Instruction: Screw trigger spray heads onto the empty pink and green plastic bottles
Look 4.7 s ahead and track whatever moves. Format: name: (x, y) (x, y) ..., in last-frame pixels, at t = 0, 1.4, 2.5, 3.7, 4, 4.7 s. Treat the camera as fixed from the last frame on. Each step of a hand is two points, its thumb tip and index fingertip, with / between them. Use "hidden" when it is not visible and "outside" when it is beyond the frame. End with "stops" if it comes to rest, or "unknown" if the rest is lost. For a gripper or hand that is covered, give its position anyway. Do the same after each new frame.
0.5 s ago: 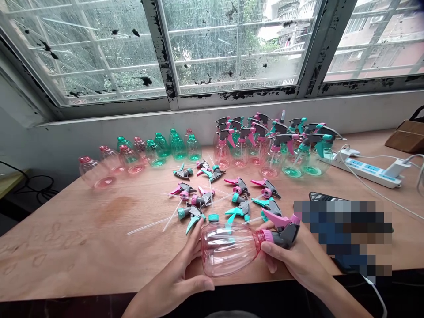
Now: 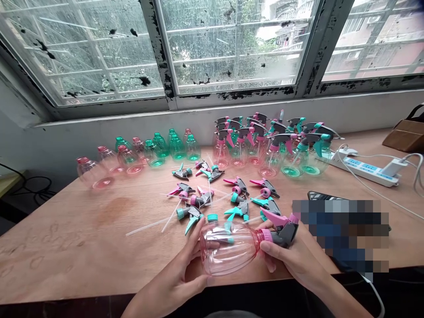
right hand: (258, 242)/(258, 237) (259, 245)/(259, 240) (259, 244)/(261, 243) (258, 246)/(258, 246) (259, 246)/(257, 246) (258, 249)/(257, 251)

